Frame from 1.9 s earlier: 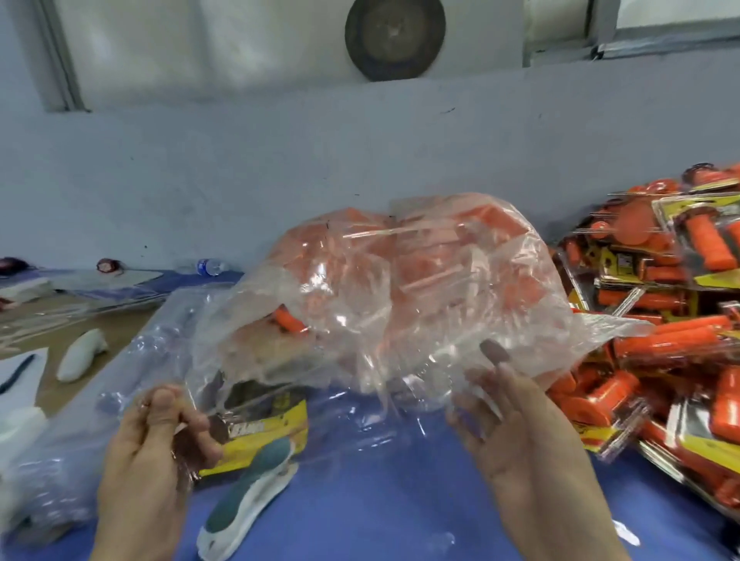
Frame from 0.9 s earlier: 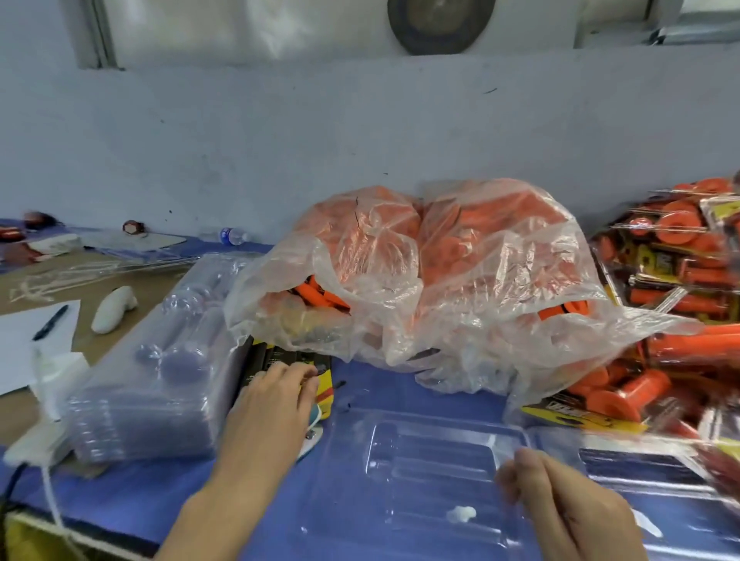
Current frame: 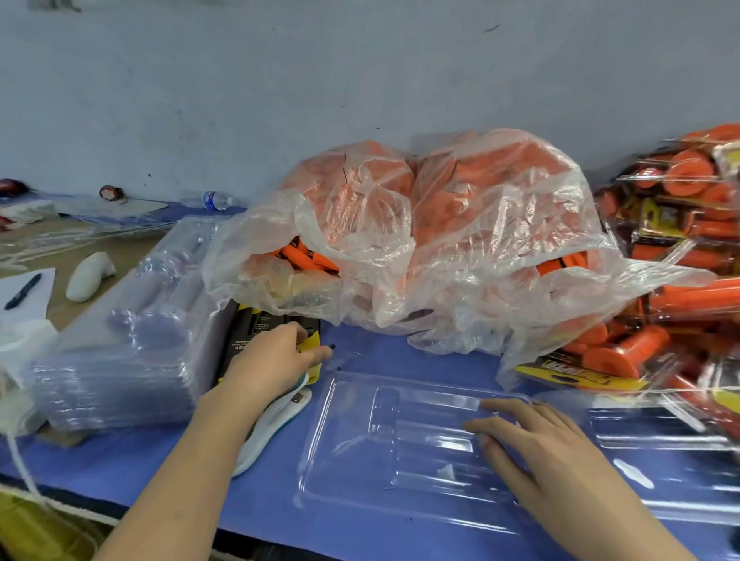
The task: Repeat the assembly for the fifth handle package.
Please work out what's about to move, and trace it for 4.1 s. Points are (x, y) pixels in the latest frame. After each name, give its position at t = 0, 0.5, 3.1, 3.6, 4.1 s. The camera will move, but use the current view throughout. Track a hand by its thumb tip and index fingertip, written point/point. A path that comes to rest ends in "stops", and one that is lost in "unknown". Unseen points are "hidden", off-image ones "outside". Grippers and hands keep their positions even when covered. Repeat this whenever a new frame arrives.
clear plastic clamshell package: (497, 451) (492, 455) (514, 432) (514, 432) (527, 458)
black and yellow backing card: hidden hidden hidden (362, 382) (393, 439)
left hand: (331, 346)/(304, 332) (307, 335)/(299, 344) unknown
right hand: (487, 460)/(470, 445) (481, 446)/(460, 437) unknown

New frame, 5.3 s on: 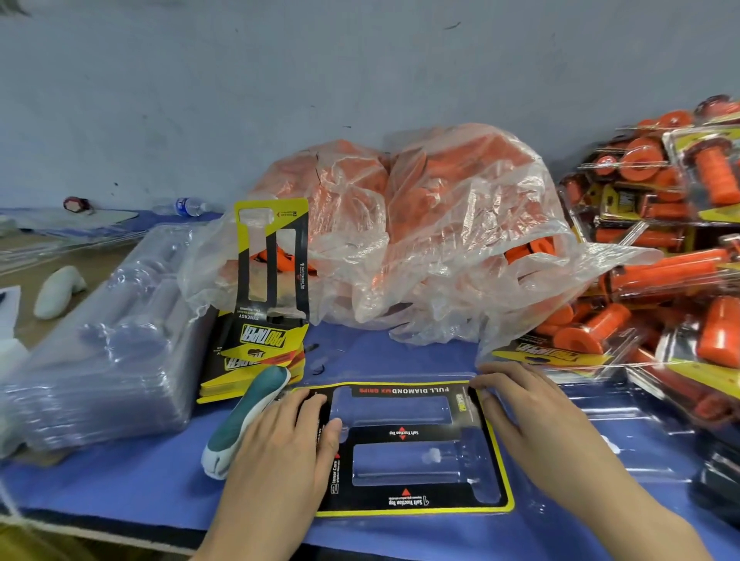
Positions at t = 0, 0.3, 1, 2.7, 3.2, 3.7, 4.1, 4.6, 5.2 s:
clear plastic clamshell package: (491, 445) (490, 443) (488, 445) (509, 444) (536, 431) (526, 436) (508, 445) stops
black and yellow backing card: (393, 449) (391, 446) (375, 446) (392, 443) stops
orange handlebar grip: hidden hidden hidden hidden hidden hidden (476, 327) (408, 336) (381, 372)
left hand: (336, 421)/(323, 415) (325, 422)/(315, 420) (501, 545)/(502, 515) (481, 238)/(485, 254) unknown
right hand: (487, 403)/(476, 394) (491, 408)/(482, 410) (494, 409)/(486, 416) (518, 313)/(498, 314) (548, 312)/(524, 309) (558, 311)/(535, 305) (470, 300)/(454, 309) (395, 356)/(382, 300) (460, 333)/(447, 312)

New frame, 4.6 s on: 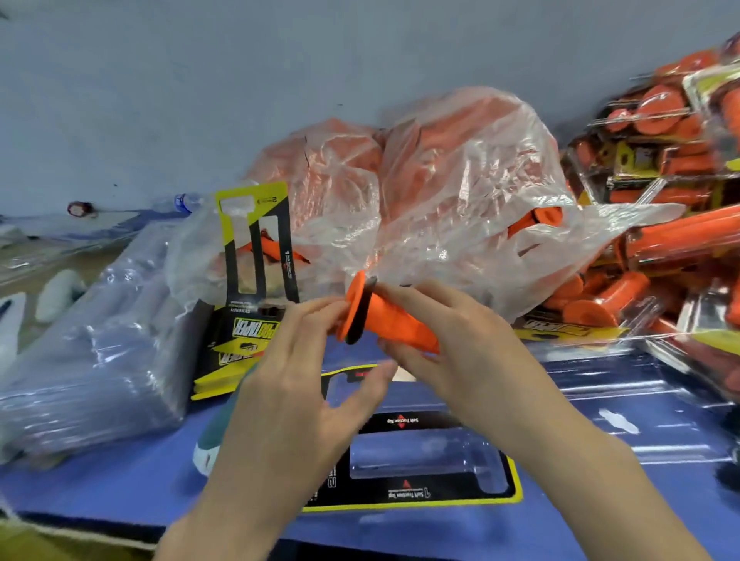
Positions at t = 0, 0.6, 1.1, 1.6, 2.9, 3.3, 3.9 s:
clear plastic clamshell package: (515, 428) (515, 428) (507, 430) (508, 426) (505, 426) (503, 417) (512, 425)
orange handlebar grip: (393, 320) (369, 360) (392, 391) (390, 397) (400, 391) stops
left hand: (381, 355)/(360, 308) (319, 357)/(317, 385) (338, 377)/(330, 407) (339, 382)/(321, 406) unknown
right hand: (380, 343)/(363, 283) (453, 314)/(440, 292) (456, 358)/(452, 341) (456, 358)/(453, 342) (453, 317)/(439, 314) (469, 305)/(454, 302) (470, 304)/(452, 300)

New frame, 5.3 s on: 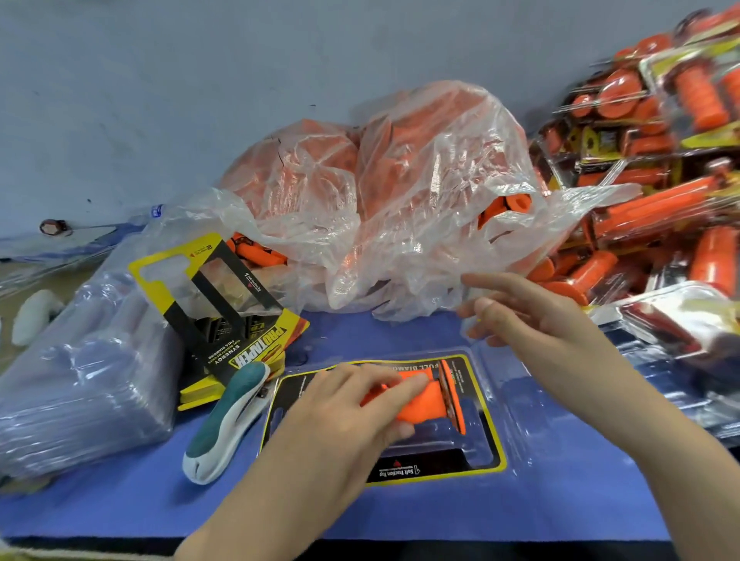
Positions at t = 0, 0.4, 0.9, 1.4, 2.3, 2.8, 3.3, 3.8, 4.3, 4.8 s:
clear plastic clamshell package: (491, 411) (491, 411) (472, 418) (470, 403) (381, 409) (381, 406) (440, 416) (426, 437) (413, 420) (460, 430)
black and yellow backing card: (387, 426) (387, 426) (387, 426) (377, 415) (385, 408) (387, 404) (438, 415) (435, 431) (416, 417) (457, 425)
orange handlebar grip: (399, 377) (399, 377) (399, 377) (380, 384) (389, 378) (398, 376) (428, 383) (407, 398) (386, 394) (429, 410)
orange handlebar grip: (414, 401) (439, 428) (417, 443) (413, 426) (422, 422) (432, 420) (484, 411) (466, 396) (425, 369) (445, 370)
left hand: (406, 416)/(418, 374) (441, 450)/(447, 412) (269, 385)/(284, 377) (249, 404)/(261, 401) (330, 426)/(329, 393) (399, 451)/(405, 457) (378, 472)/(364, 491) (342, 447)/(363, 464) (370, 469)/(372, 497) (395, 433)/(401, 438)
right hand: (476, 302)/(458, 280) (487, 298)/(465, 277) (629, 441)/(662, 441) (586, 431)/(603, 398) (478, 454)/(457, 450) (488, 442)/(503, 457) (474, 453)/(454, 449) (443, 491)/(412, 485) (458, 487)/(429, 486) (537, 463)/(522, 487)

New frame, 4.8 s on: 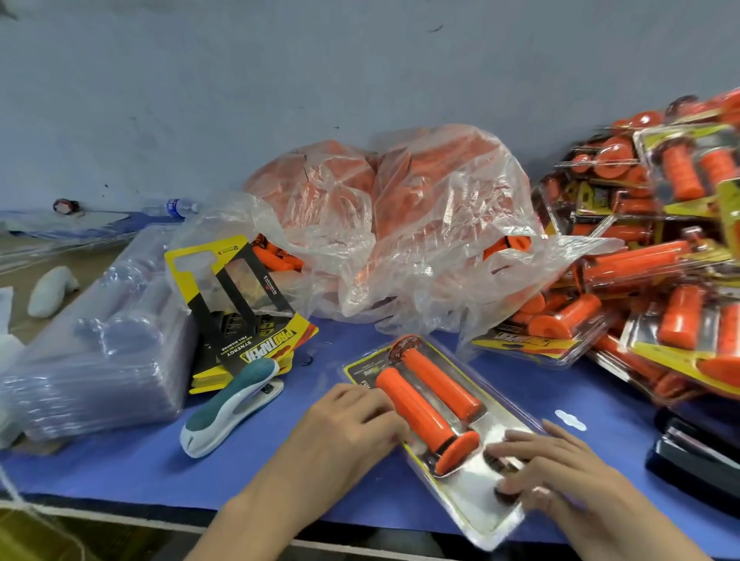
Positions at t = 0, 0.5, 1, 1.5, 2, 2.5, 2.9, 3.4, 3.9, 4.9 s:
clear plastic clamshell package: (451, 434) (453, 399) (454, 411) (460, 431) (462, 428) (458, 408) (443, 400) (436, 400) (436, 413) (388, 398)
black and yellow backing card: (445, 434) (448, 400) (451, 413) (459, 433) (461, 431) (455, 410) (440, 402) (432, 402) (433, 417) (391, 398)
orange handlebar grip: (422, 416) (442, 412) (448, 420) (459, 437) (457, 435) (445, 417) (420, 409) (419, 412) (423, 430) (401, 372)
orange handlebar grip: (439, 382) (416, 374) (415, 388) (415, 410) (416, 405) (412, 387) (399, 375) (399, 374) (394, 388) (391, 411)
teal and white stapler: (231, 407) (231, 407) (231, 407) (231, 407) (231, 407) (231, 407) (231, 407) (243, 385) (203, 418) (229, 406)
left hand: (392, 431)/(398, 436) (382, 427)/(373, 436) (402, 467)/(378, 466) (371, 438)/(354, 430) (368, 431)/(369, 431) (373, 445)/(369, 421) (364, 427)/(347, 426) (261, 401)/(238, 379) (287, 371)/(297, 357) (409, 446)/(402, 458)
right hand: (516, 466)/(501, 488) (516, 449)/(502, 446) (449, 443)/(446, 441) (467, 456)/(471, 467) (461, 463)/(464, 464) (436, 445)/(436, 444) (418, 431)/(432, 432) (421, 438)/(430, 442) (432, 454)/(436, 465) (407, 499)/(426, 476)

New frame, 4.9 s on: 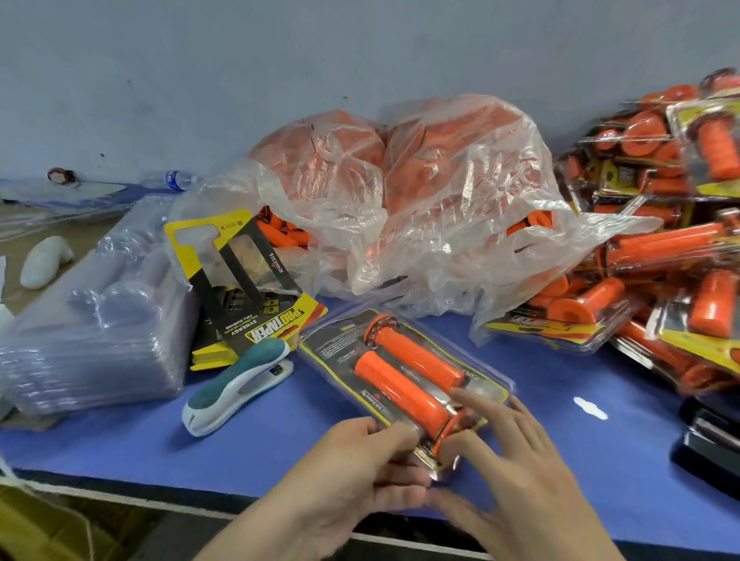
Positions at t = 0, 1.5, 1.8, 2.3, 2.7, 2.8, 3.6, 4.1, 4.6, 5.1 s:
clear plastic clamshell package: (405, 382) (433, 382) (431, 378) (435, 378) (439, 381) (439, 381) (446, 450) (473, 449) (471, 435) (469, 375)
black and yellow backing card: (405, 382) (433, 382) (431, 378) (435, 378) (439, 381) (439, 381) (446, 450) (473, 449) (471, 435) (463, 375)
orange handlebar grip: (416, 355) (444, 352) (444, 352) (446, 355) (447, 356) (447, 355) (437, 401) (445, 412) (438, 424) (446, 378)
orange handlebar grip: (405, 396) (442, 394) (442, 394) (438, 393) (432, 392) (432, 389) (496, 410) (493, 405) (459, 380) (435, 343)
teal and white stapler: (236, 386) (289, 404) (373, 486) (414, 475) (412, 480) (412, 476) (275, 373) (307, 371) (275, 386) (275, 386)
left hand: (427, 433)/(419, 445) (304, 343)/(295, 363) (407, 419)/(403, 517) (454, 402)/(450, 489) (450, 409)/(449, 482) (453, 406)/(450, 483) (271, 313)/(308, 337) (328, 351)/(307, 386) (368, 355)/(369, 371) (369, 369)/(375, 380)
right hand: (425, 488)/(444, 464) (458, 452)/(468, 449) (460, 447)/(467, 448) (449, 464)/(457, 429) (443, 458)/(440, 407) (446, 457)/(442, 403) (577, 424)/(530, 397) (515, 385)/(498, 354) (459, 340)/(436, 325) (459, 401)/(466, 405)

